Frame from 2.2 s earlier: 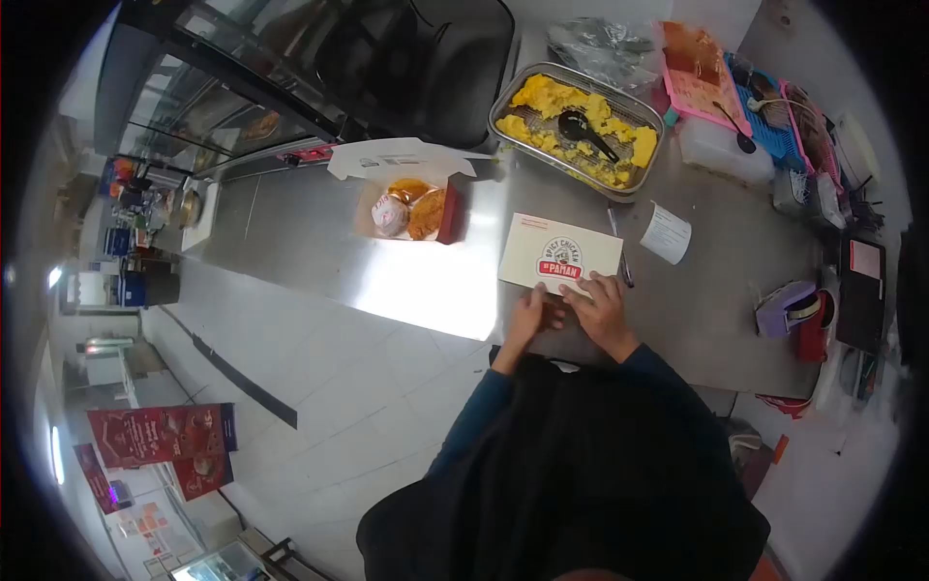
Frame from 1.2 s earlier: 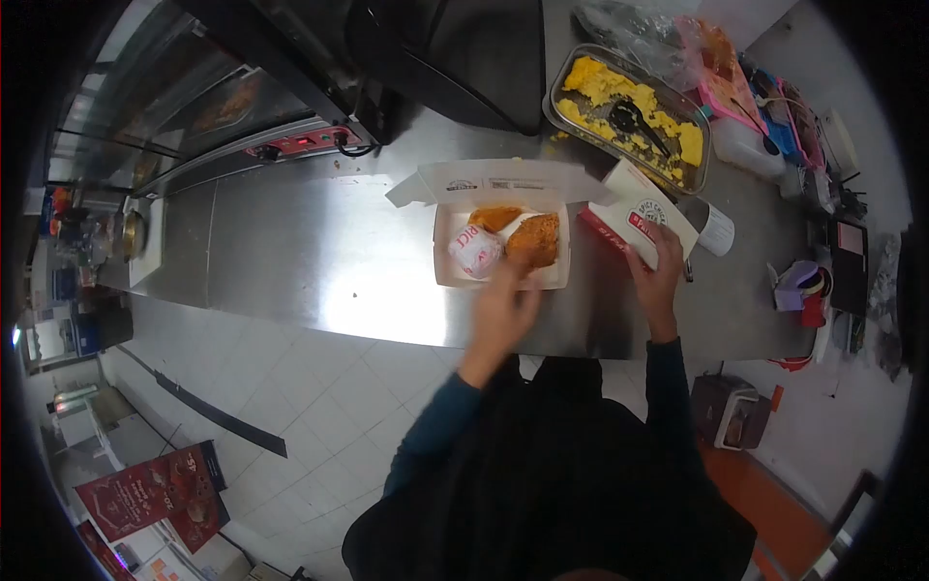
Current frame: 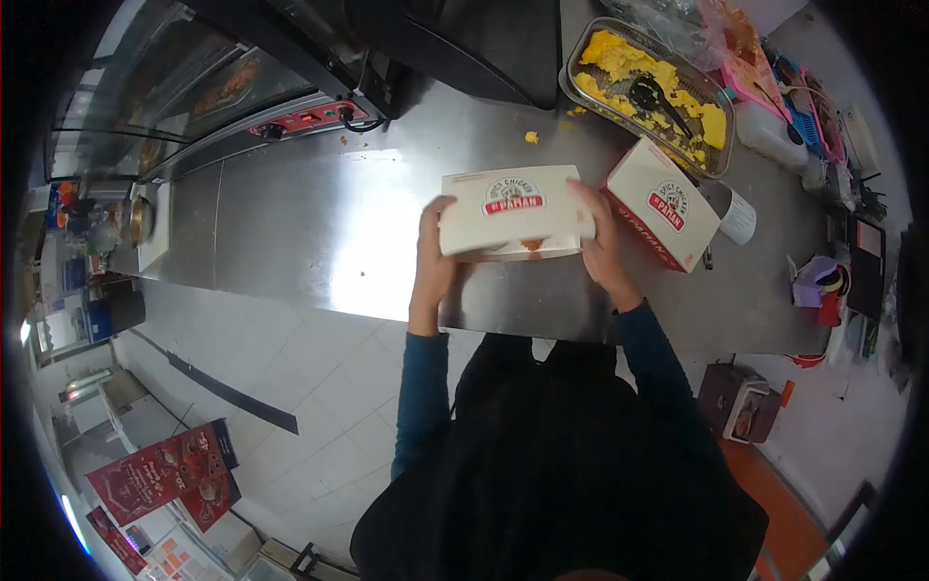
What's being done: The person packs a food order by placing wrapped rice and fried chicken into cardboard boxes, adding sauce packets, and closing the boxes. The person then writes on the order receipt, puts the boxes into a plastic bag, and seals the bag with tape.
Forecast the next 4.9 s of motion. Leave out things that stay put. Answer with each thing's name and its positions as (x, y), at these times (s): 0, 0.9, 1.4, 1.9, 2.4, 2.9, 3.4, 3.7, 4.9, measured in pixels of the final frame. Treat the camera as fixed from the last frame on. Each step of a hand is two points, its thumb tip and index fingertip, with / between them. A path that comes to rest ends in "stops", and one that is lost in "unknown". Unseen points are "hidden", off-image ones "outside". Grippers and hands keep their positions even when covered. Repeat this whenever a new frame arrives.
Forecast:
cream and red cardboard food box: (511, 212) (513, 220) (510, 215) (510, 208) (507, 218) (734, 313) (758, 274) (756, 273) (762, 280)
left hand: (458, 224)/(452, 203) (470, 268)/(468, 237) (473, 258)/(473, 220) (473, 246)/(479, 201) (484, 253)/(480, 231) (725, 341)/(748, 326) (820, 291)/(815, 285) (812, 302)/(809, 299) (757, 244)/(766, 216)
right hand: (577, 214)/(568, 189) (576, 266)/(567, 231) (551, 264)/(548, 228) (556, 257)/(549, 225) (558, 275)/(557, 248) (749, 361)/(762, 346) (779, 336)/(792, 321) (778, 334)/(791, 322) (784, 332)/(796, 316)

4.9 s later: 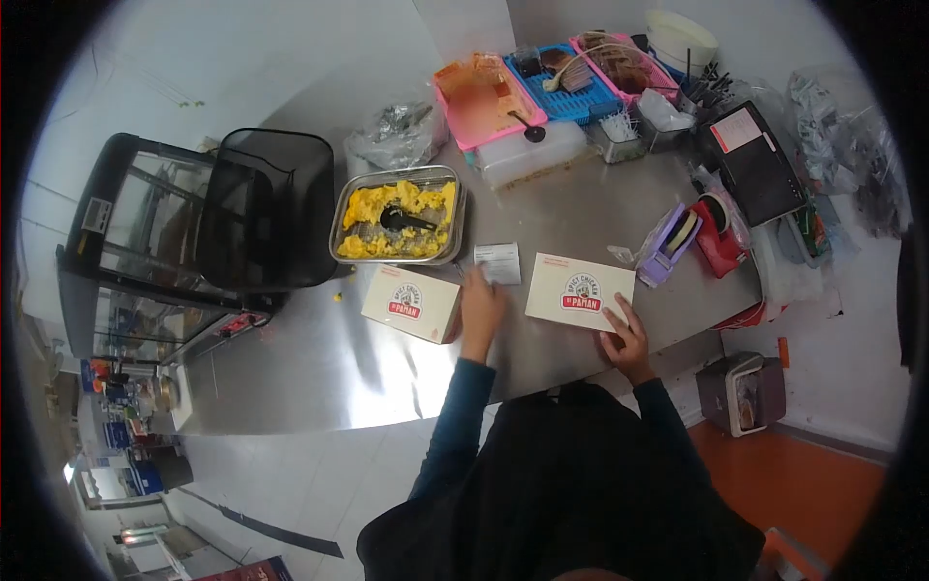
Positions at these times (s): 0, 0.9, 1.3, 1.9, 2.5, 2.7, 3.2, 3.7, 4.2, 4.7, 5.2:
cream and red cardboard food box: (411, 304) (411, 304) (411, 304) (411, 304) (422, 305) (437, 301) (548, 261) (549, 271) (551, 279) stops
cream and red cardboard food box: (581, 293) (571, 293) (571, 293) (571, 293) (574, 290) (575, 288) (642, 302) (547, 251) stops
white paper order receipt: (498, 263) (697, 428) (690, 363) (608, 295) (599, 285) (610, 282) (691, 294) (582, 237) stops
clear plastic carrier bag: hidden hidden hidden hidden hidden hidden hidden hidden hidden (793, 284) (816, 288)
strip of clear tape: hidden (633, 254) (625, 253) (614, 252) hidden hidden hidden hidden hidden hidden hidden
left hand: (494, 282)/(478, 256) (666, 265)/(664, 268) (650, 266)/(647, 265) (596, 286)/(593, 231) (401, 335)/(430, 277) (419, 335)/(430, 274) (546, 300)/(553, 242) (436, 298)/(420, 263) (643, 260)/(639, 231) (789, 316)/(795, 308) (787, 302)/(796, 287)
right hand: (607, 334)/(607, 310) (706, 430)/(723, 427) (700, 371)/(718, 363) (610, 307)/(624, 282) (578, 327)/(588, 256) (571, 327)/(545, 265) (625, 347)/(599, 273) (550, 296)/(508, 238) (796, 289)/(801, 284) (794, 280)/(796, 274) (831, 291)/(831, 282)

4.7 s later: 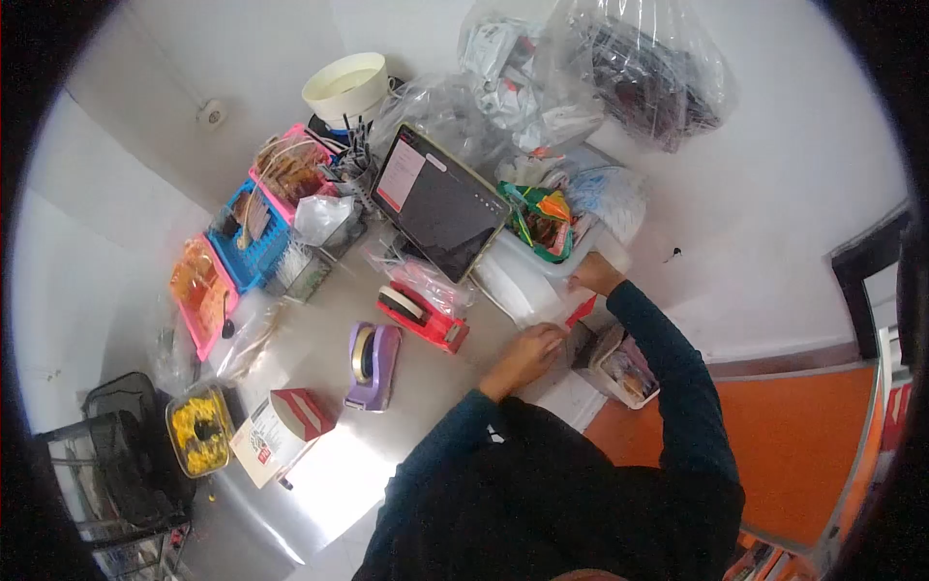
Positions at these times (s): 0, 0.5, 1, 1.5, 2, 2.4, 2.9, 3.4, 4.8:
clear plastic carrier bag: (559, 298) (594, 286) (622, 324) (421, 395) (395, 425) (363, 497) (361, 508) (341, 511) (373, 451)
left hand: (556, 352)/(565, 335) (559, 324)/(565, 300) (575, 378)/(579, 322) (282, 447)/(333, 405) (320, 490)/(328, 492) (310, 520)/(316, 525) (337, 522)/(315, 506) (271, 539)/(268, 532) (278, 465)/(275, 431)
right hand: (569, 281)/(569, 272) (617, 279)/(612, 267) (663, 318)/(651, 286) (472, 417)/(478, 374) (447, 438)/(459, 405) (369, 500)/(364, 498) (346, 526)/(341, 515) (385, 527)/(358, 497) (302, 225)/(301, 220)

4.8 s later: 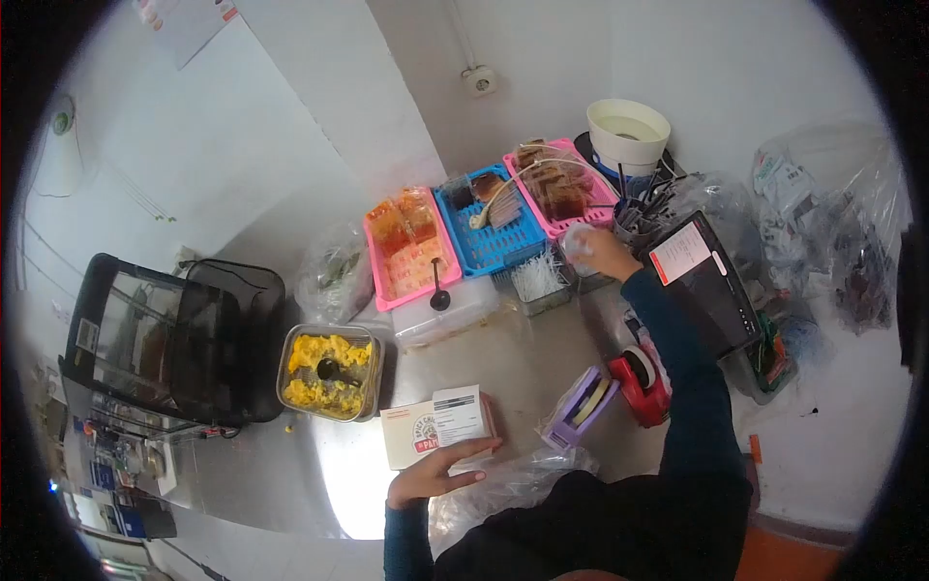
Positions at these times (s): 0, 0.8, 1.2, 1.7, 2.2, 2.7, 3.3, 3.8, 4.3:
clear plastic carrier bag: (515, 487) (515, 487) (515, 487) (515, 487) (515, 487) (515, 487) (464, 496) (463, 500) (448, 507)
clear disposable plastic glove: (579, 244) (488, 426) (492, 429) (495, 424) (437, 427) (433, 502) (430, 484) hidden hidden
clear disposable plastic glove: hidden (582, 242) (584, 243) (586, 239) (597, 232) (544, 430) (483, 484) hidden hidden
left hand: (487, 479)/(500, 444) (496, 440)/(490, 424) (497, 441)/(493, 425) (501, 436)/(500, 419) (449, 440)/(446, 427) (454, 526)/(446, 516) (444, 494)/(446, 484) (440, 536)/(442, 529) (395, 444)/(390, 422)
right hand: (581, 249)/(580, 244) (597, 236)/(594, 226) (602, 229)/(598, 225) (604, 235)/(603, 227) (596, 257)/(597, 216) (536, 472)/(525, 466) (487, 511)/(485, 508) (497, 507)/(499, 501) (455, 426)/(460, 411)

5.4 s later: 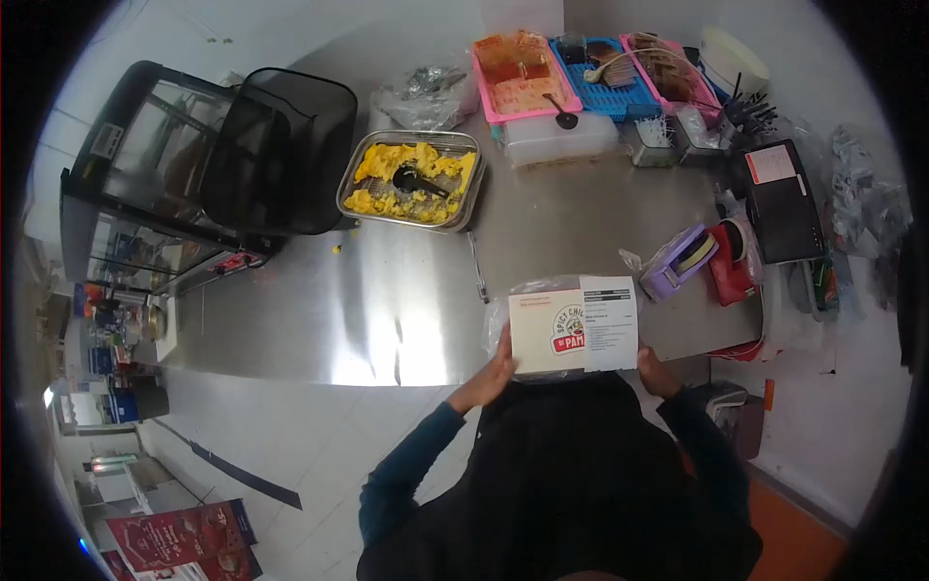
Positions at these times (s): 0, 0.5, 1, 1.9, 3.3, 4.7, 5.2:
cream and red cardboard food box: (572, 328) (571, 331) (568, 337) (577, 329) (585, 317) (587, 340) (556, 273)
white paper order receipt: (610, 322) (610, 324) (604, 324) (619, 323) (623, 300) (604, 349) (565, 229)
clear plastic carrier bag: (559, 331) (568, 341) (564, 343) (603, 317) (594, 335) (595, 347) (589, 284)
left hand: (523, 367)/(509, 323) (501, 382)/(505, 372) (495, 315)/(491, 313) (617, 369)/(617, 297) (469, 404)/(496, 382) (555, 298)/(553, 297) (581, 250)/(582, 244)
right hand: (625, 356)/(613, 344) (635, 385)/(635, 376) (640, 352)/(645, 355) (663, 292)/(673, 273) (686, 265)/(682, 209) (589, 343)/(575, 316) (614, 360)/(598, 345)

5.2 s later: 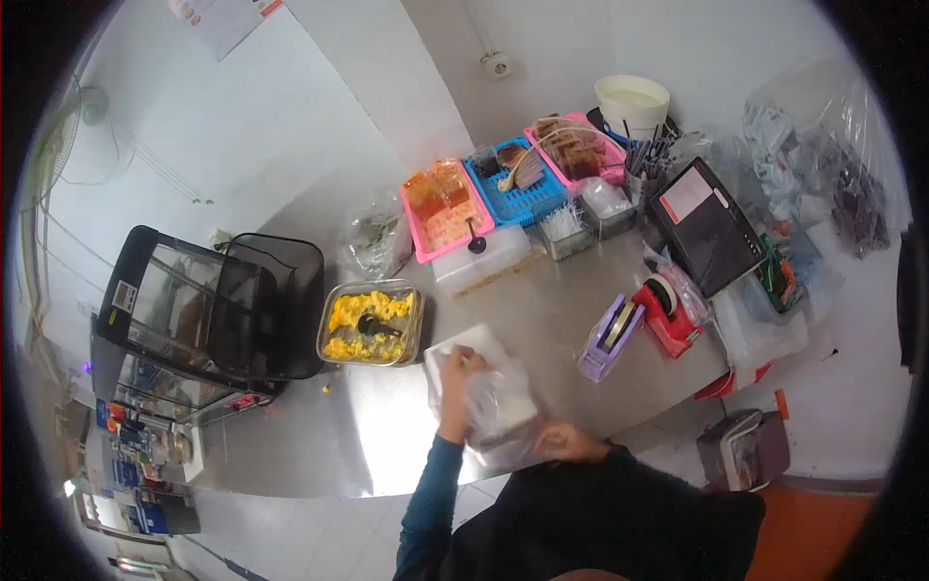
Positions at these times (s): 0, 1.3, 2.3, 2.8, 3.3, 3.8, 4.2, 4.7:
cream and red cardboard food box: (480, 386) (511, 370) stops
white paper order receipt: (467, 353) (517, 340) stops
clear plastic carrier bag: (488, 395) (505, 376) (507, 381) (510, 363) stops
thin white zip tie: hidden (547, 224) (482, 308) (503, 372) (482, 359) (484, 358) (491, 377) hidden
left hand: (478, 368)/(481, 362) (504, 387)/(501, 363) (496, 381)/(491, 369) (506, 358)/(495, 336) (478, 360)/(472, 334) (481, 363)/(470, 339) (485, 391)/(477, 385) (601, 360)/(594, 353)
right hand: (550, 447)/(535, 437) (550, 221)/(551, 218) (505, 307)/(507, 301) (510, 382)/(509, 374) (495, 376)/(491, 366) (494, 378)/(490, 368) (498, 376)/(500, 372) (585, 379)/(608, 360)

